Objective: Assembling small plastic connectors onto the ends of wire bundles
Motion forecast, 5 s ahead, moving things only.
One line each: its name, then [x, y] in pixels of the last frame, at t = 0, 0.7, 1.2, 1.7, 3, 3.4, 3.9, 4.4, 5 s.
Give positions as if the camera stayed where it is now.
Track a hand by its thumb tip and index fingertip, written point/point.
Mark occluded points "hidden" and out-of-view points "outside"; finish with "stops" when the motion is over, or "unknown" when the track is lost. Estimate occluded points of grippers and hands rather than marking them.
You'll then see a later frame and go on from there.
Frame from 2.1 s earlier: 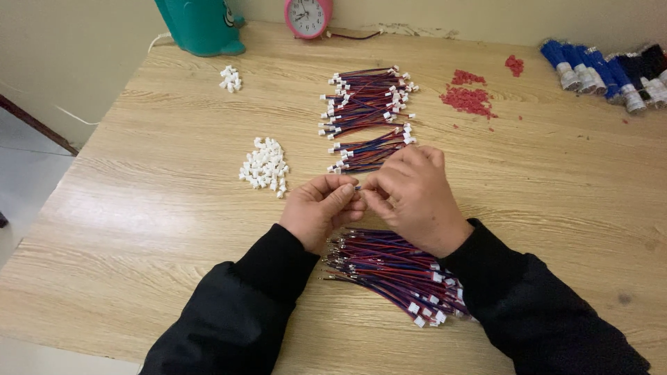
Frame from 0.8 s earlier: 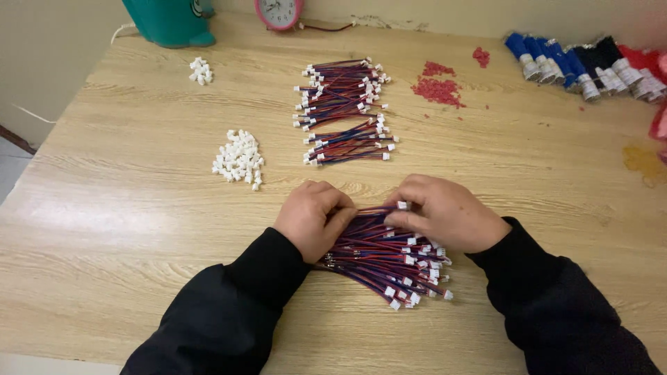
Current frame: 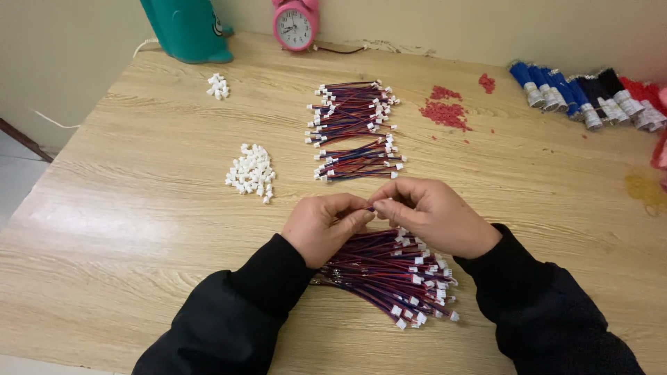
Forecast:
red and blue wire pair with white plug: [370, 209] [361, 201] [351, 195] [352, 191] [357, 199] [353, 202] stops
left hand: [367, 215]/[373, 212] [341, 202]/[344, 204] [341, 199]/[341, 193] [341, 194]/[341, 191] [277, 198]/[276, 187] [287, 197]/[284, 189] [300, 193]/[296, 191] [327, 186]/[335, 185] [335, 193]/[338, 197]
right hand: [376, 204]/[369, 202] [374, 193]/[371, 185] [360, 194]/[359, 199] [358, 191]/[352, 180] [357, 194]/[352, 196] [355, 200]/[351, 201] stops

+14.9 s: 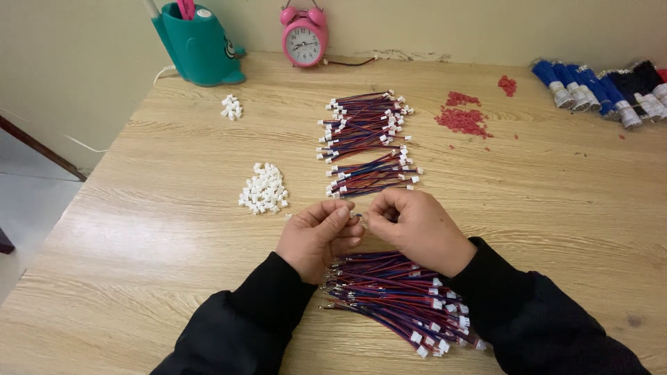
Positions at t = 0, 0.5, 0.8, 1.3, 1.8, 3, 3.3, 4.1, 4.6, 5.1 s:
right hand: [367, 219]/[372, 222] [367, 218]/[368, 222] [368, 216]/[367, 221] [366, 218]/[367, 223] [363, 218]/[363, 224] [359, 213]/[360, 212] stops

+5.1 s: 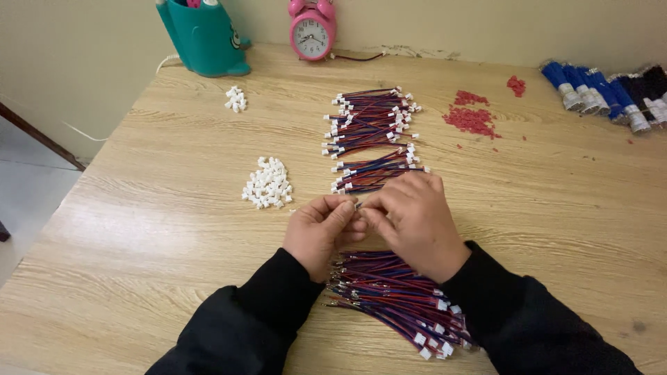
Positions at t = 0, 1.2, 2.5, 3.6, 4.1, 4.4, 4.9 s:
red and blue wire pair with white plug: [367, 205] [384, 191] hidden hidden hidden hidden hidden
small white plastic connector: [355, 205] [350, 192] hidden hidden hidden hidden hidden
small bunch of wires with plugs on both ends: [376, 172] [376, 172] [370, 176] [365, 130] stops
red and blue wire pair with white plug: hidden hidden [357, 185] [369, 200] [369, 186] [353, 198] [356, 189]
left hand: [350, 204]/[355, 201] [375, 228]/[379, 216] [348, 219]/[361, 214] [365, 201]/[369, 201] [339, 195]/[343, 196] [349, 201]/[351, 199] [347, 194]/[347, 194]
right hand: [364, 211]/[368, 211] [447, 293]/[447, 271] [378, 202]/[375, 199] [380, 200]/[368, 183] [405, 193]/[395, 163] [354, 196]/[356, 200] [364, 187]/[366, 195]

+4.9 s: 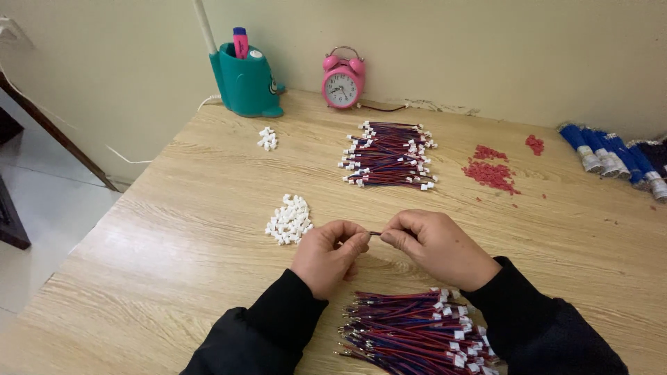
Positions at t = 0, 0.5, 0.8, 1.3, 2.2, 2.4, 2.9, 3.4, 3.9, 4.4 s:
left hand: [367, 237]/[367, 237] [367, 234]/[368, 233] [366, 232]/[371, 240] [367, 239]/[368, 240] [340, 244]/[339, 240] [368, 235]/[367, 229] [359, 231]/[360, 224] [365, 241]/[367, 229] [360, 240]/[360, 225] [364, 241]/[360, 223]

